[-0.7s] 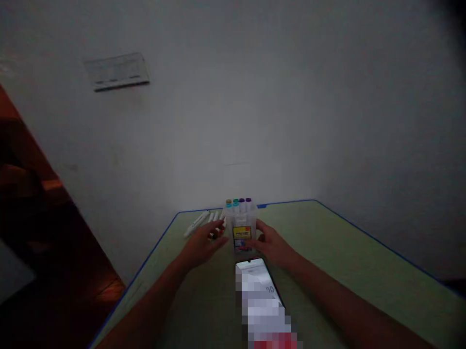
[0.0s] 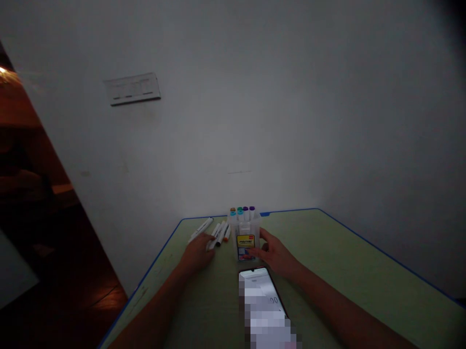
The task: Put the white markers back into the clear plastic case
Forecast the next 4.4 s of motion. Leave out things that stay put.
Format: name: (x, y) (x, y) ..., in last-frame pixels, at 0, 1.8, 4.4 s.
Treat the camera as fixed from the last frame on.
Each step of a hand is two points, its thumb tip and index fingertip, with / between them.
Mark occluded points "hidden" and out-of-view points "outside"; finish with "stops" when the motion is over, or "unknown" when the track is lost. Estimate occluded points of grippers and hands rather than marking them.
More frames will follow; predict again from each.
clear plastic marker case: (246, 238) (244, 239) (252, 229)
left hand: (211, 250)/(215, 239) (234, 214)/(229, 203) (231, 229)/(226, 220)
right hand: (248, 249)/(247, 230) (246, 250)/(245, 230) (252, 237)/(255, 223)

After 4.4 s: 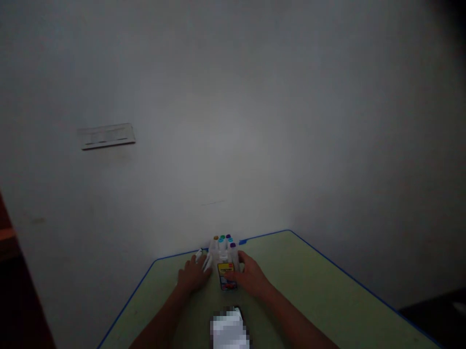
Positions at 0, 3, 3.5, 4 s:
white marker with green cap: hidden (173, 229) (215, 245) hidden
left hand: (209, 267)/(204, 256) (160, 227)/(160, 220) (217, 244)/(219, 239) (216, 248)/(218, 237)

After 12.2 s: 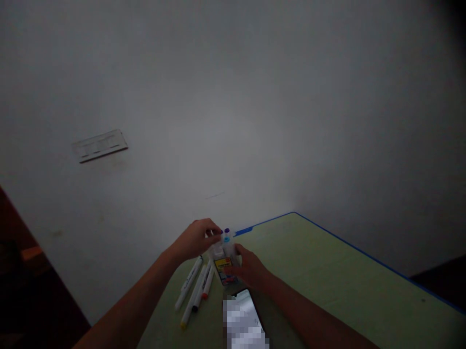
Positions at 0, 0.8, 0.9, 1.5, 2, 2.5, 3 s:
left hand: (221, 236)/(222, 237) (220, 241)/(221, 239) (220, 241)/(221, 238) (227, 236)/(227, 236) (213, 235)/(209, 238) (219, 240)/(222, 237) (223, 240)/(229, 234)

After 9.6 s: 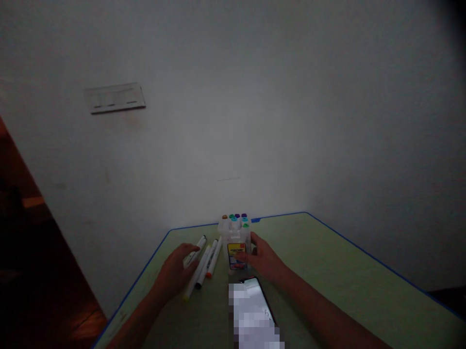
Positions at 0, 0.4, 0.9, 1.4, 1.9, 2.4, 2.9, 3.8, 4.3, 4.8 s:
left hand: (199, 253)/(201, 248) (202, 271)/(206, 259) (198, 271)/(201, 259) (199, 268)/(202, 261) (199, 269)/(201, 262) (200, 268)/(202, 263) (200, 269)/(202, 264) (200, 269)/(202, 263) (200, 270)/(202, 264) (204, 262)/(205, 254)

